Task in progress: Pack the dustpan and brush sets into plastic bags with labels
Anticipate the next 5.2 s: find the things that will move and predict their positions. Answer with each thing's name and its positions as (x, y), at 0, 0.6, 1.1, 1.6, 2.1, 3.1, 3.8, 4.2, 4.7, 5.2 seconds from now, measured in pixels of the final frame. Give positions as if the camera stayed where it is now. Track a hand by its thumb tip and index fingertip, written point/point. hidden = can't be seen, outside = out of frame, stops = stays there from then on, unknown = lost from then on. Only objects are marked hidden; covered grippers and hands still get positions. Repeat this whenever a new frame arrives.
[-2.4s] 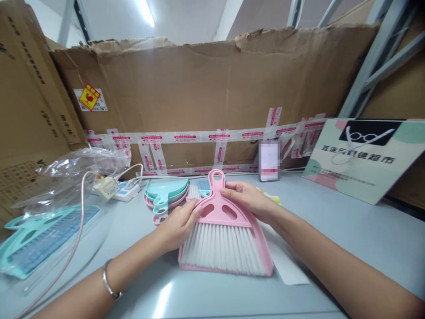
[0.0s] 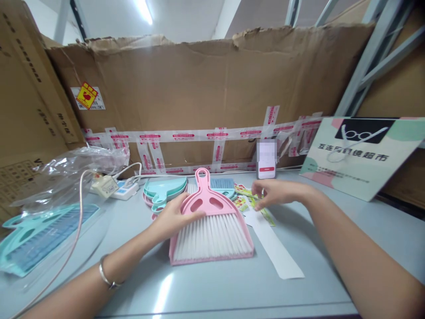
pink dustpan and brush set: (210, 222) (207, 209) (194, 191) (199, 192) (206, 192) (250, 173) (247, 188) (238, 196) (232, 211) (219, 220)
yellow-green paper label: (274, 243) (248, 167) (206, 182) (213, 185) (217, 190) (256, 172) (253, 178) (245, 188) (243, 203) (224, 214)
clear plastic bag: hidden hidden hidden hidden hidden hidden (182, 193) (195, 197) (186, 182) (194, 181)
left hand: (203, 207)/(197, 205) (196, 197)/(193, 194) (182, 182)/(181, 179) (196, 193)/(185, 177) (195, 194)/(187, 175) unknown
right hand: (254, 208)/(254, 196) (252, 162)/(256, 163) (196, 228)/(195, 199) (194, 235)/(195, 194) (214, 187)/(210, 181) (251, 173)/(255, 164) (248, 177)/(244, 176) (241, 186)/(236, 186) (240, 197)/(231, 196) (224, 208)/(216, 201)

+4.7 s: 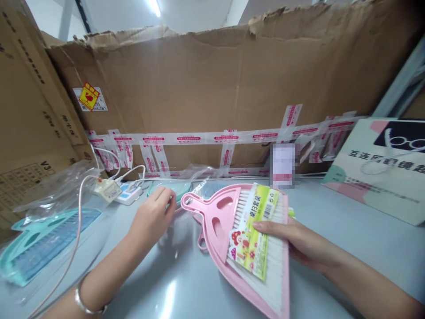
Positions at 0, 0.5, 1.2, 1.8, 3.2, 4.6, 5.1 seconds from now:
pink dustpan and brush set: (242, 237) (225, 245) (235, 218) (224, 218) (217, 214) (223, 198) (221, 200)
yellow-green paper label: (256, 229) (232, 238) (245, 221) (230, 217) (219, 219) (226, 196) (224, 203)
clear plastic bag: (189, 195) (198, 197) (214, 184) (213, 185) (217, 201) (221, 200) (221, 209)
left hand: (174, 199)/(176, 204) (194, 219)/(200, 223) (200, 225)/(208, 218) (214, 225)/(206, 205) (197, 208)/(198, 211) (198, 210)/(192, 215) (207, 219)/(207, 209)
right hand: (252, 222)/(241, 216) (232, 233)/(223, 219) (240, 219)/(239, 206) (243, 216)/(239, 207) (241, 231)/(231, 208) (244, 228)/(234, 203) (246, 211)/(247, 222)

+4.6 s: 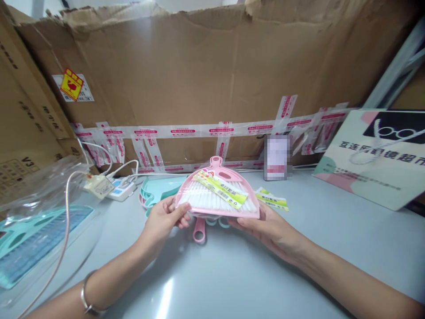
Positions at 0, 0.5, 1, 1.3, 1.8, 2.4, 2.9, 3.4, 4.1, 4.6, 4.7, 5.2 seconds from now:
pink dustpan and brush set: (218, 191) (215, 192) (211, 192) (215, 196) (215, 196) (211, 185) (219, 182) (214, 182) (219, 197) (216, 197) (217, 201) (348, 213)
yellow-green paper label: (220, 189) (218, 196) (214, 198) (222, 197) (220, 199) (215, 185) (222, 181) (220, 187) (222, 202) (219, 205) (220, 209) (357, 215)
clear plastic bag: (216, 192) (215, 202) (211, 202) (215, 206) (215, 208) (212, 198) (217, 188) (214, 188) (219, 201) (216, 203) (217, 206) (352, 220)
left hand: (193, 203)/(186, 209) (201, 212)/(202, 202) (196, 209)/(196, 211) (200, 214)/(199, 214) (198, 213)/(199, 213) (190, 206)/(189, 210) (201, 249)/(187, 182) (186, 202)/(190, 205) (199, 214)/(197, 196) (195, 213)/(194, 199) (198, 215)/(196, 202) (190, 210)/(194, 200)
right hand: (238, 219)/(229, 195) (240, 203)/(242, 214) (236, 223)/(233, 211) (248, 210)/(235, 207) (239, 239)/(247, 236) (239, 222)/(236, 182) (247, 199)/(249, 207) (246, 207)/(250, 214) (251, 198)/(261, 187) (244, 199)/(241, 184) (242, 198)/(237, 187) (367, 196)/(360, 191)

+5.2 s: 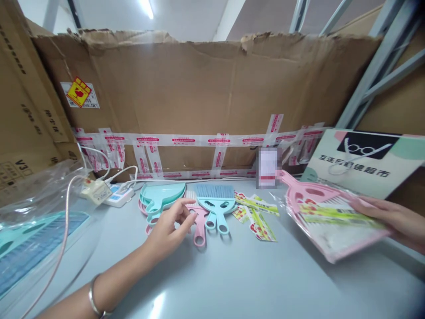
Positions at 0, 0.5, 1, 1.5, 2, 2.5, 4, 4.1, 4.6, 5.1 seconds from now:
yellow-green paper label: (335, 216) (327, 214) (331, 210) stops
teal dustpan: (161, 194) (163, 191) (159, 192) (207, 248) (214, 221) (217, 226) (225, 235) (224, 235) (224, 235) (228, 238)
teal brush with blue bristles: (216, 202) (216, 202) (216, 202) (216, 202) (216, 202) (230, 195) (224, 226) (224, 226) (222, 228) (225, 232)
left hand: (195, 214)/(197, 205) (173, 205)/(170, 196) (152, 201)/(156, 208) (180, 220)/(189, 229) (196, 213)/(196, 201) (198, 221)/(204, 210) (211, 228)/(208, 205) (209, 226)/(207, 204) (209, 225)/(207, 205) (213, 230)/(211, 209)
right hand: (344, 202)/(338, 198) (335, 205)/(347, 207) (323, 187)/(322, 179) (224, 217)/(217, 201) (235, 206)/(231, 208) (230, 222)/(219, 206) (234, 201)/(233, 206) (234, 201)/(233, 205) (229, 205)/(219, 206) (226, 204)/(218, 203)

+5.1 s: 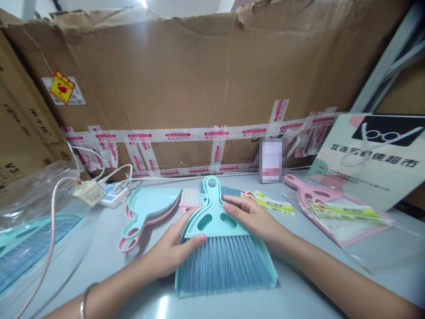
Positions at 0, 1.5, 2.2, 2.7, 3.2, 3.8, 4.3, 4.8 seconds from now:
teal dustpan: (221, 246) (228, 258) (226, 260) (215, 244) (210, 235) (210, 237) (210, 234) (207, 230)
teal brush with blue bristles: (220, 237) (227, 247) (224, 248) (213, 234) (209, 224) (210, 226) (209, 222) (206, 219)
yellow-green paper label: (272, 204) (272, 204) (272, 204) (263, 200) (248, 215) (213, 248) (211, 243) (213, 232)
left hand: (206, 235)/(205, 210) (211, 245)/(211, 216) (210, 243)/(210, 216) (201, 231)/(201, 208) (197, 222)/(194, 205) (201, 226)/(196, 207) (201, 234)/(193, 205) (199, 226)/(189, 202)
right hand: (221, 206)/(213, 203) (214, 208)/(218, 212) (215, 208)/(211, 210) (266, 203)/(267, 195) unknown

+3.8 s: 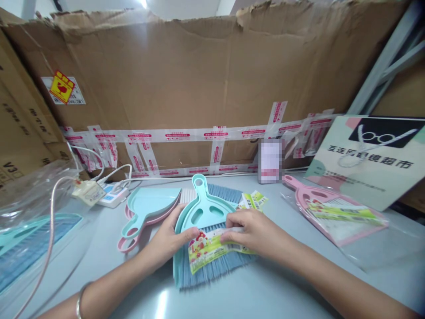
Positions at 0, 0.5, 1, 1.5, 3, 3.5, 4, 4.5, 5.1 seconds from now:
teal dustpan: (210, 237) (210, 234) (207, 230) (206, 217) (219, 226) (219, 215) (216, 218) (222, 205) (207, 210)
teal brush with blue bristles: (210, 225) (208, 222) (205, 218) (206, 209) (217, 219) (218, 209) (216, 210) (220, 199) (206, 203)
yellow-green paper label: (212, 247) (211, 242) (212, 231) (213, 214) (222, 213) (226, 205) (226, 211) (227, 207) (208, 210)
clear plastic bag: hidden hidden hidden hidden (160, 189) (169, 190) (193, 193) (209, 180) (203, 180)
left hand: (201, 226)/(196, 207) (201, 234)/(193, 205) (198, 225)/(189, 202) (192, 215)/(184, 193) (177, 212)/(170, 194) (184, 228)/(192, 198) (199, 260)/(212, 218) (190, 212)/(182, 193) (191, 215)/(188, 196)
right hand: (222, 237)/(232, 239) (220, 234)/(235, 233) (224, 214)/(233, 194) (218, 212)/(215, 202) (229, 209)/(224, 203) (229, 208)/(225, 202) (227, 212)/(224, 202) (229, 208)/(230, 197) unknown

